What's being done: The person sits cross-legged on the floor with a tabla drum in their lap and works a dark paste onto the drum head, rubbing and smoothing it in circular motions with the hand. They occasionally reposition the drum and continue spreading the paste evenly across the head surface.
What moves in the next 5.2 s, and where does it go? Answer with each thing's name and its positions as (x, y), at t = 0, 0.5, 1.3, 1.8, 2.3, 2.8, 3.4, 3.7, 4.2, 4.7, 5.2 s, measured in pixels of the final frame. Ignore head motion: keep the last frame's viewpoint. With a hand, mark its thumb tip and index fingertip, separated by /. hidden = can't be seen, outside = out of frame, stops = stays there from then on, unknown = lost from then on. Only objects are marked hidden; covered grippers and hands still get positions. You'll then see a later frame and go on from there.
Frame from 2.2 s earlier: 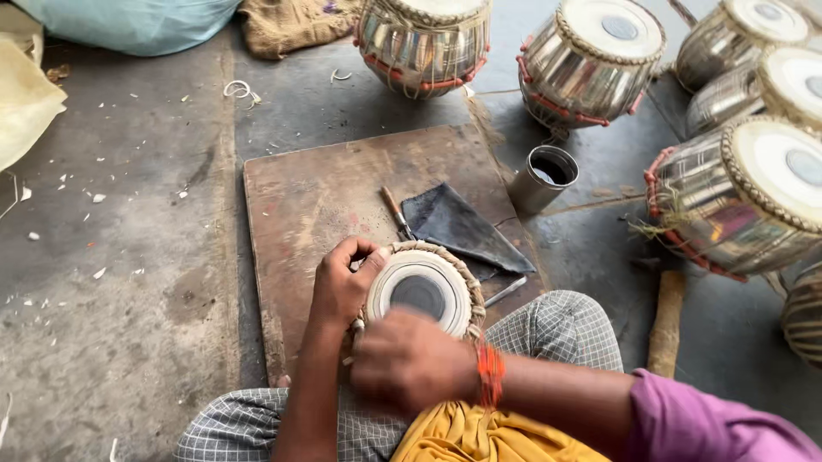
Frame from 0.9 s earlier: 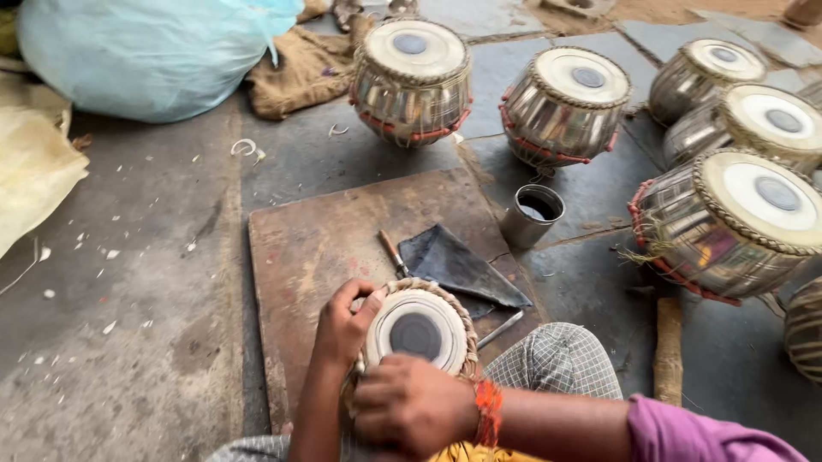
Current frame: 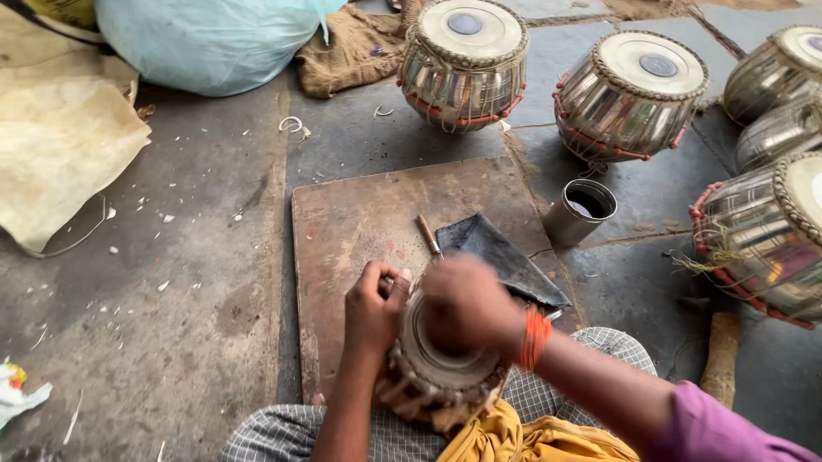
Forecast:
small tabla drum with leather lacing: (446, 344) (453, 333) (452, 350) (455, 341) (456, 349) (465, 341) (450, 352) (448, 353) (456, 337) (453, 343) (461, 332)
black polishing stone: hidden hidden (445, 298) hidden hidden hidden hidden hidden hidden (452, 274) hidden
left hand: (407, 274)/(399, 273) (419, 283)/(424, 283) (420, 285)/(413, 278) (425, 286)/(427, 285) (430, 284)/(437, 270) (428, 288)/(421, 276) (423, 288)/(414, 276) (428, 288)/(436, 279) (424, 285)/(416, 273) (416, 280)/(402, 283) (425, 284)/(426, 276)
right hand: (424, 343)/(428, 327) (434, 365)/(420, 333) (428, 348)/(437, 327) (416, 397)/(420, 377) (423, 325)/(434, 317) (424, 385)/(433, 370) (422, 325)/(431, 311) (423, 328)/(433, 321) (420, 382)/(415, 362) (430, 302)/(445, 298) (437, 372)/(431, 364)

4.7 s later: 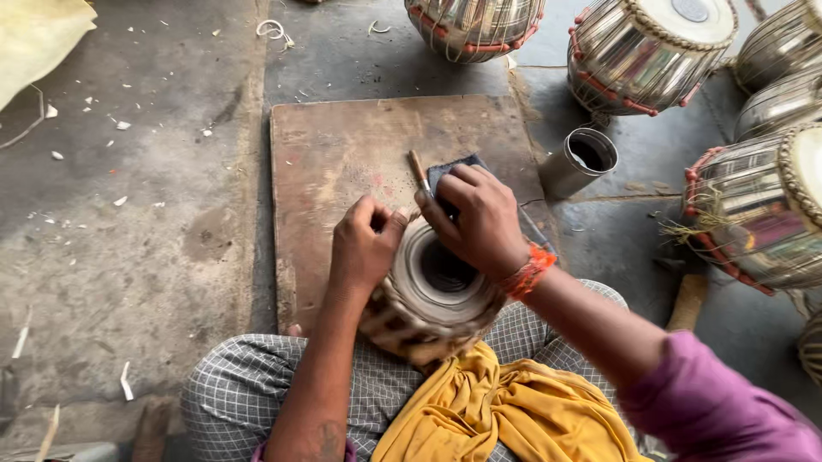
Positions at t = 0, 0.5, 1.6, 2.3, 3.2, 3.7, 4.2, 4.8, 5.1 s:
small tabla drum with leather lacing: (439, 280) (449, 270) (443, 274) (439, 276) (434, 285) (434, 279) (418, 269) (393, 261) (395, 265)
black polishing stone: (447, 208) hidden hidden hidden hidden (414, 274) hidden hidden hidden
left hand: (406, 213)/(389, 215) (416, 217)/(417, 209) (414, 220)/(414, 207) (415, 225)/(416, 212) (404, 225)/(406, 217) (414, 266)/(402, 253) (448, 211)/(440, 217) (436, 190)/(426, 195) (448, 186)/(437, 191)
right hand: (421, 235)/(436, 233) (420, 307)/(415, 299) (400, 321)/(405, 312) (415, 290)/(412, 282) (410, 291)/(408, 283) (454, 262)/(452, 211) (426, 357)/(477, 245) (398, 334)/(454, 228) (402, 327)/(463, 229)

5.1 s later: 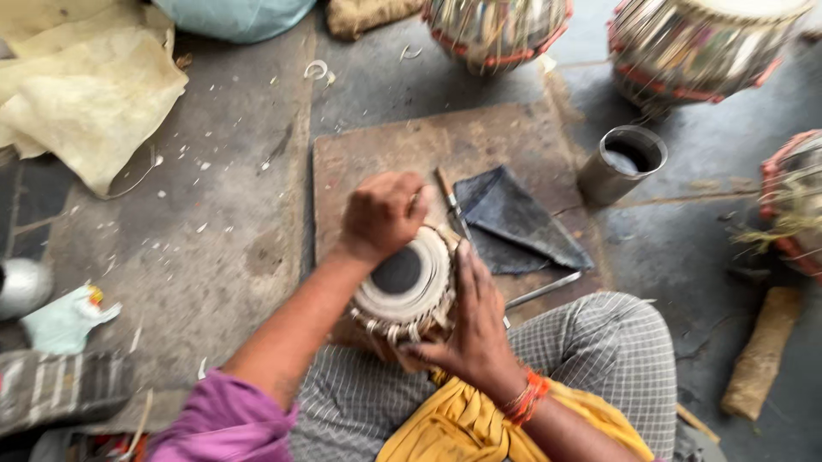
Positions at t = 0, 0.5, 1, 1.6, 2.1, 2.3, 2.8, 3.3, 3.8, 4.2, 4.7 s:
small tabla drum with leather lacing: (402, 280) (428, 274) (431, 280) (439, 282) (433, 271) (444, 284) (444, 287) (442, 282) (450, 291) (447, 285) (443, 283)
left hand: (451, 203)/(443, 208) (480, 257)/(474, 261) (475, 224)/(473, 228) (474, 222)/(477, 224) (508, 257)/(513, 259) (505, 243)/(511, 245) (506, 257)/(511, 256) (505, 252)/(510, 253) (502, 235)/(507, 236) (476, 234)/(481, 236) (482, 250)/(486, 253)
right hand: (413, 339)/(467, 244) (475, 331)/(463, 246) (444, 346)/(501, 245) (465, 356)/(492, 248) (453, 351)/(496, 253) (456, 347)/(503, 247) (496, 327)/(487, 242) (470, 343)/(513, 246) (471, 341)/(508, 252) (484, 343)/(494, 253) (461, 341)/(500, 261)

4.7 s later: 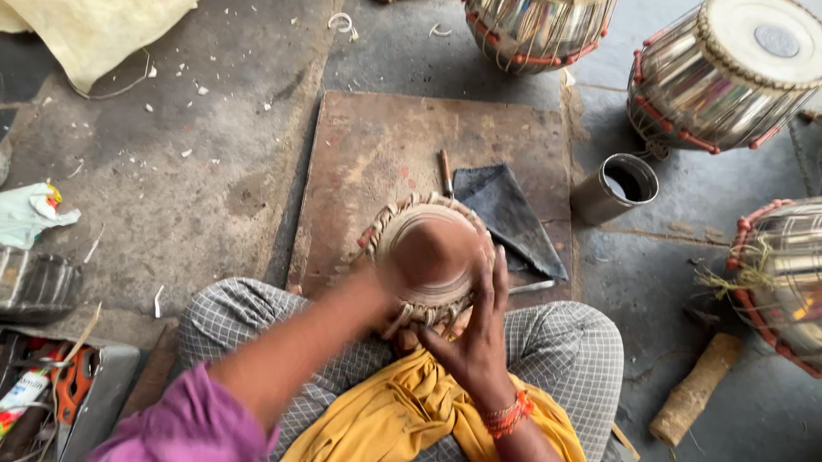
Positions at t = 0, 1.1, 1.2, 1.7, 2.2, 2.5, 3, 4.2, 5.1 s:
left hand: (471, 239)/(474, 243) (466, 218)/(469, 225) (479, 247)/(480, 253) (464, 217)/(466, 225) (472, 231)/(475, 238) (476, 222)/(477, 228) (475, 217)/(474, 222) (471, 209)/(465, 211) (438, 200)/(452, 190)
right hand: (431, 321)/(487, 252) (431, 331)/(488, 252) (436, 322)/(476, 253) (454, 331)/(474, 235) (467, 333)/(485, 230) (458, 333)/(478, 239) (433, 338)/(488, 246) (455, 349)/(501, 239) (412, 275)/(428, 257)

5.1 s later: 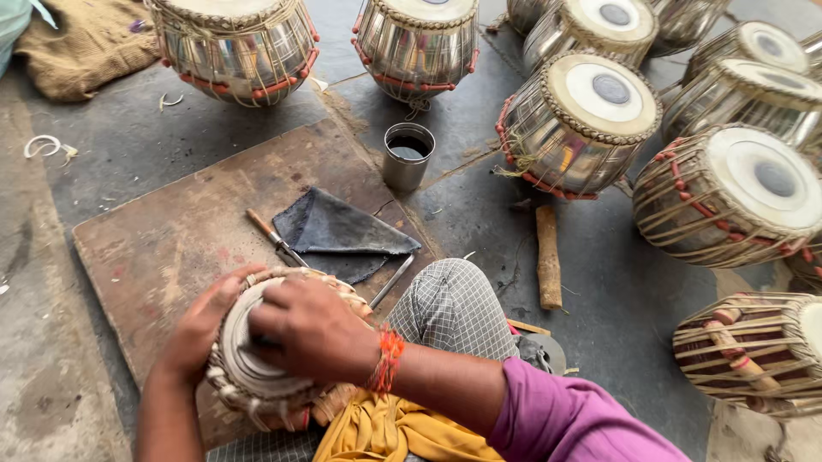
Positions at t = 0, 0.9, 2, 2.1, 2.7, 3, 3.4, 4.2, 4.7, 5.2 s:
black polishing stone: (266, 340) hidden hidden (276, 280) hidden hidden hidden hidden hidden hidden
left hand: (240, 273)/(253, 252) (242, 277)/(254, 276) (229, 281)/(234, 283) (236, 281)/(251, 270) (233, 282)/(232, 289) (227, 282)/(232, 277) (236, 282)/(246, 276) (231, 279)/(243, 275) (251, 283)/(258, 266) (224, 277)/(219, 278)
right hand: (259, 359)/(260, 333) (273, 338)/(248, 330) (279, 370)/(266, 363) (282, 309)/(278, 296) (281, 368)/(259, 354) (263, 380)/(245, 360) (263, 360)/(238, 340) (292, 346)/(272, 339) (276, 332)/(272, 319) (278, 358)/(270, 343)

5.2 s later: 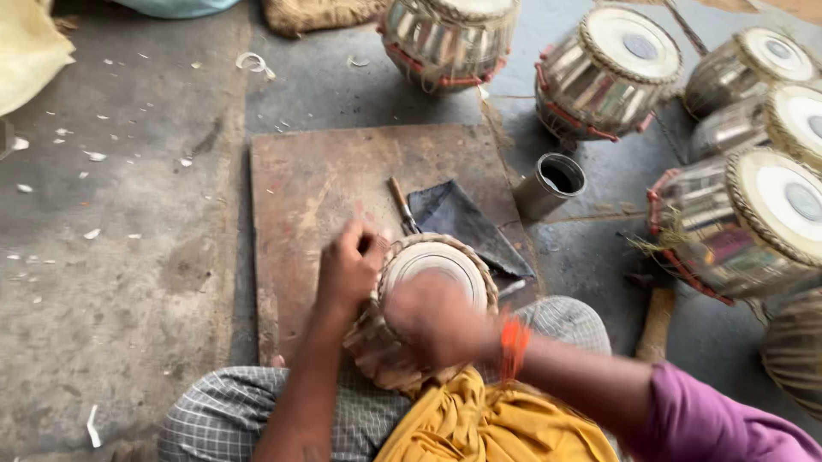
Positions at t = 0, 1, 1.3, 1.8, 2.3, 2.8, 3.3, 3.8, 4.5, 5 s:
left hand: (389, 231)/(379, 229) (408, 236)/(418, 232) (388, 238)/(382, 240) (408, 236)/(399, 237) (415, 246)/(414, 239) (411, 244)/(388, 248) (411, 249)/(417, 237) (406, 241)/(412, 235) (392, 227)/(400, 232) (402, 237)/(388, 214)
right hand: (408, 322)/(406, 305) (424, 293)/(414, 272) (412, 297)/(411, 268) (411, 328)/(414, 304) (405, 301)/(413, 286) (409, 338)/(406, 316) (421, 303)/(419, 283) (411, 310)/(404, 290) (394, 292)/(394, 272) (405, 323)/(398, 304)

